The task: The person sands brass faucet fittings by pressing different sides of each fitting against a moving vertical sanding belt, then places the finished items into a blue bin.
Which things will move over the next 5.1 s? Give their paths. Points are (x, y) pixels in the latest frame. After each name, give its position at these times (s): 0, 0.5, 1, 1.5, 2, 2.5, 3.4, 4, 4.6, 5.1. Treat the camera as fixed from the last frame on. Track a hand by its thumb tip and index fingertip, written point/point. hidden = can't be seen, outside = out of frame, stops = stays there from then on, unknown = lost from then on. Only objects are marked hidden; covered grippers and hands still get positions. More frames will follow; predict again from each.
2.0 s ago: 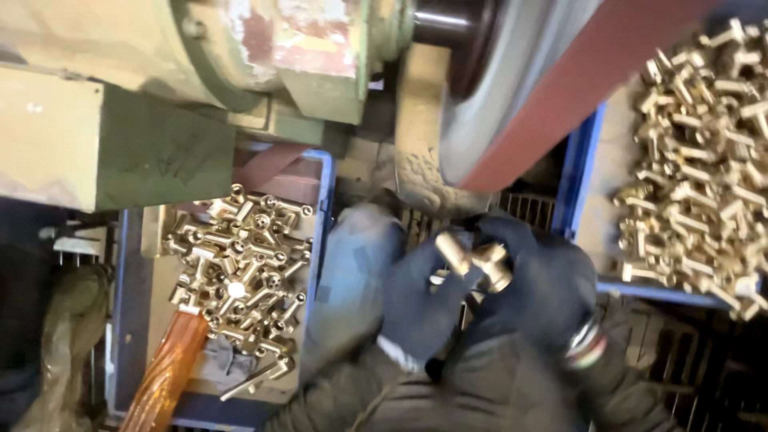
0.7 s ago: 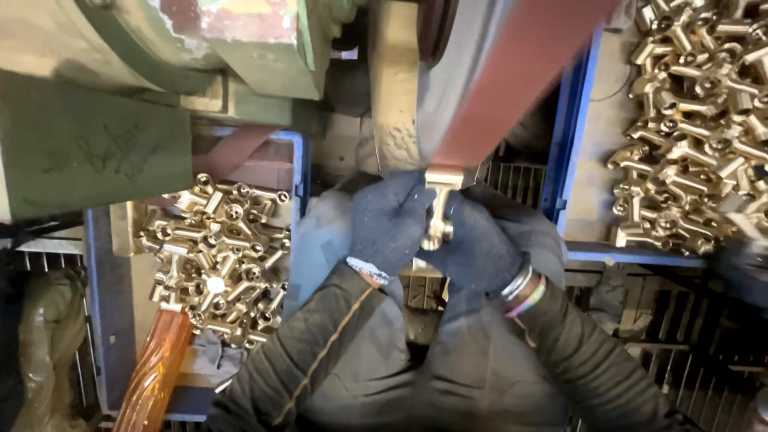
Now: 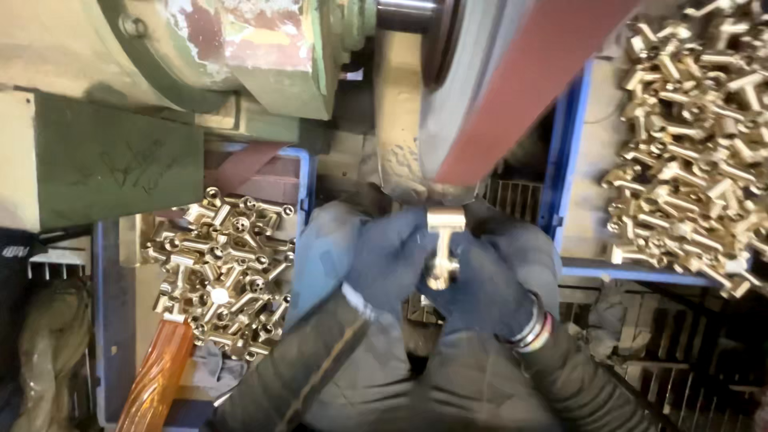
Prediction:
brass faucet fitting: (443, 263) (482, 218) (475, 225) (216, 264) hidden hidden hidden hidden hidden hidden
brass faucet fitting: hidden hidden hidden hidden (683, 208) (444, 403) (443, 224) (439, 240) (435, 210) (473, 276)
left hand: (436, 227)/(445, 219) (458, 219)/(463, 206) (451, 229)/(454, 209) (223, 286)/(215, 247) (336, 293)/(333, 267) (440, 376)/(451, 373) (432, 197)/(438, 204) (430, 213)/(437, 194) (425, 191)/(432, 194) (455, 272)/(454, 260)
right hand: (422, 285)/(420, 251) (484, 231)/(483, 199) (490, 218)/(485, 178) (601, 288)/(609, 262) (668, 220)/(679, 202) outside/(452, 379) (425, 243)/(418, 225) (415, 256)/(409, 227) (419, 224)/(411, 223) (474, 284)/(503, 251)

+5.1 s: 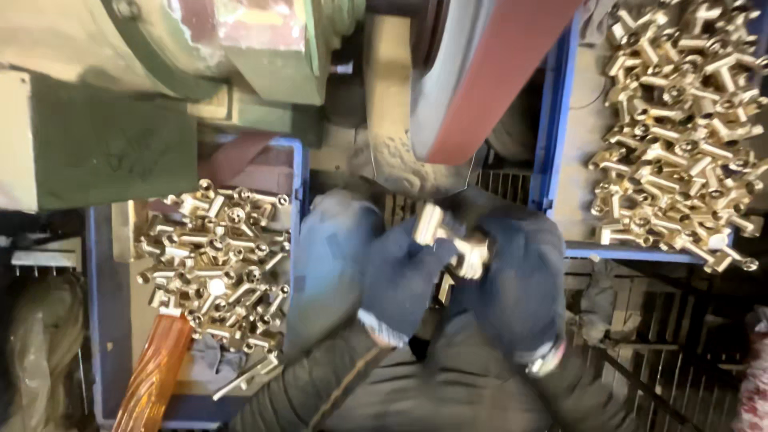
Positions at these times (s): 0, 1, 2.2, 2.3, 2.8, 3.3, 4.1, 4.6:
brass faucet fitting: (466, 252) (441, 237) (425, 227) (425, 212) (443, 269) (475, 191) (441, 316) (436, 224)
left hand: (448, 251)/(447, 240) (435, 207)/(433, 195) (417, 190)/(423, 196) (413, 183)/(422, 184) (431, 246)/(439, 226) (449, 190)/(452, 185) (390, 329)/(390, 281) (431, 199)/(427, 189)
right hand: (467, 259)/(492, 222) (425, 271)/(421, 232) (416, 240)/(404, 211) (413, 227)/(404, 208) (422, 302)/(423, 263) (481, 204)/(476, 167) (423, 353)/(417, 323) (412, 252)/(413, 220)

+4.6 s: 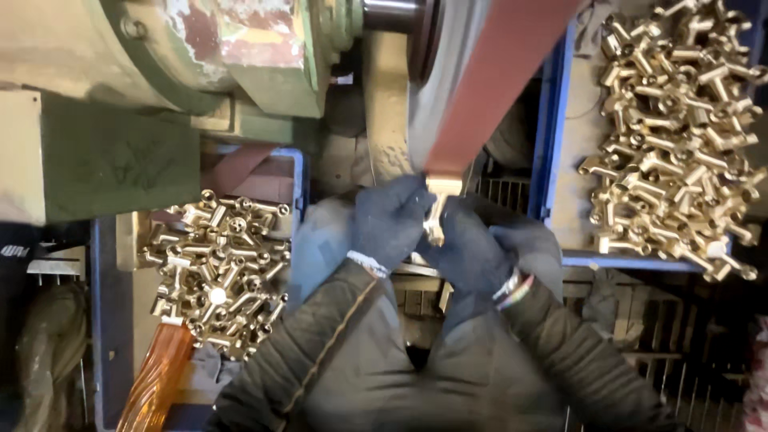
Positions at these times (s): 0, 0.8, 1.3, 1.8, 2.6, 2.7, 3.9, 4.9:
brass faucet fitting: (436, 222) (430, 232) (423, 206) (443, 262) (470, 186) (471, 198) (437, 238) (441, 274)
left hand: (430, 198)/(426, 187) (417, 195)/(424, 191) (411, 180)/(419, 183) (434, 255)/(439, 228) (440, 177)/(446, 175) (440, 199)/(447, 196) (425, 212)/(435, 197) (434, 264)/(445, 238)
right hand: (411, 250)/(412, 218) (406, 249)/(401, 213) (403, 221)/(398, 215) (415, 288)/(419, 251) (467, 194)/(463, 163) (467, 209)/(464, 173) (409, 273)/(411, 221) (416, 299)/(420, 253)

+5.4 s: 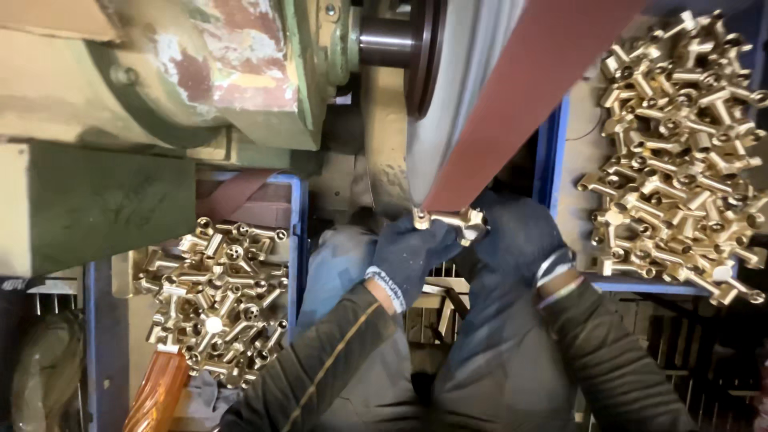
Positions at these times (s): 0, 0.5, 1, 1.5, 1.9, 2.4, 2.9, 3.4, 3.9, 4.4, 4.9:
brass faucet fitting: (468, 224) (445, 284) (229, 307) hidden hidden hidden hidden hidden hidden hidden hidden
brass faucet fitting: hidden hidden hidden (634, 177) (632, 335) outside (434, 250) (428, 228) (435, 255) (425, 231) (459, 320)
left hand: (445, 225)/(446, 215) (424, 291)/(426, 266) (235, 318)/(229, 287) (266, 310)/(252, 290) (473, 379)/(471, 331) outside/(483, 398) (423, 232)/(426, 216) (421, 233)/(420, 215) (423, 234)/(427, 221) (411, 214)/(417, 213) (449, 315)/(453, 284)
right hand: (475, 234)/(470, 198) (459, 301)/(453, 257) (568, 302)/(574, 277) (595, 169)/(594, 166) (644, 383)/(672, 381) outside/(406, 407) (413, 273)/(410, 254) (419, 231)/(407, 227) (412, 276)/(408, 254) (414, 232)/(406, 234) (443, 328)/(470, 285)

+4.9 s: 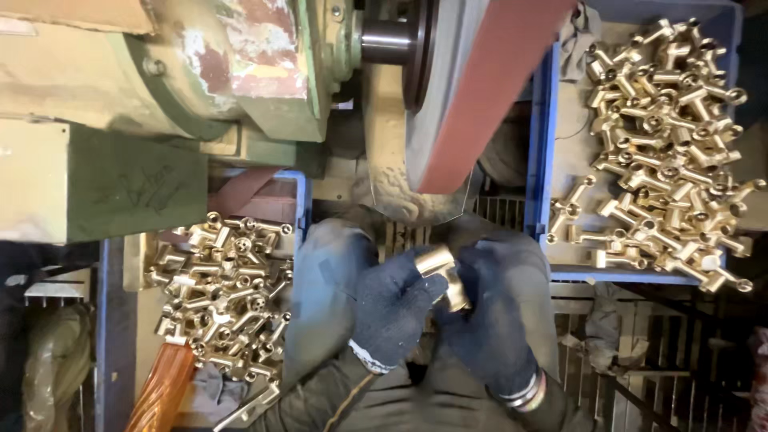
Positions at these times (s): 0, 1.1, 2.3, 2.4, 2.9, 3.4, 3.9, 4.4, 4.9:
brass faucet fitting: (451, 288) hidden hidden hidden (449, 397) (440, 249) (435, 223) (435, 249) (429, 225)
left hand: (442, 281)/(445, 255) (683, 392)/(693, 366) outside/(699, 404) (597, 397)/(607, 355) (443, 387)/(452, 344) (432, 227)/(435, 217) (422, 211)/(426, 215) (424, 223)/(429, 209) (412, 207)/(424, 207)
right hand: (437, 300)/(461, 257) (524, 398)/(528, 367) outside outside (423, 403)/(422, 366) (419, 274)/(415, 239) (423, 258)/(414, 240) (413, 277)/(406, 243) (419, 232)/(411, 223)

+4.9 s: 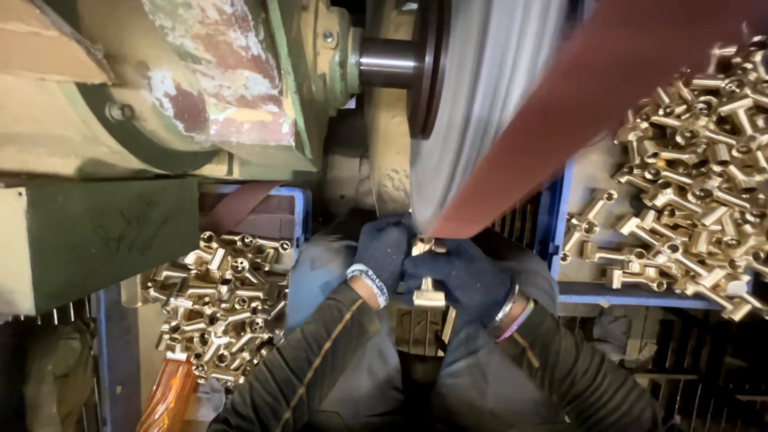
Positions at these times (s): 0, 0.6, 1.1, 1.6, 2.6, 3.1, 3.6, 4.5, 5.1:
brass faucet fitting: (426, 252) (478, 317) (473, 244) outside outside outside (439, 327) (440, 318) (426, 257)
left hand: (409, 229)/(422, 228) (447, 316)/(453, 297) (440, 248)/(451, 240) outside outside outside (426, 324)/(431, 302) (430, 273)/(441, 260) (412, 228)/(422, 229)
right hand: (414, 266)/(405, 253) (479, 327)/(487, 285) (483, 251)/(481, 221) outside/(406, 420) outside outside (424, 346)/(419, 322) (414, 328)/(409, 296) (407, 277)/(401, 261)

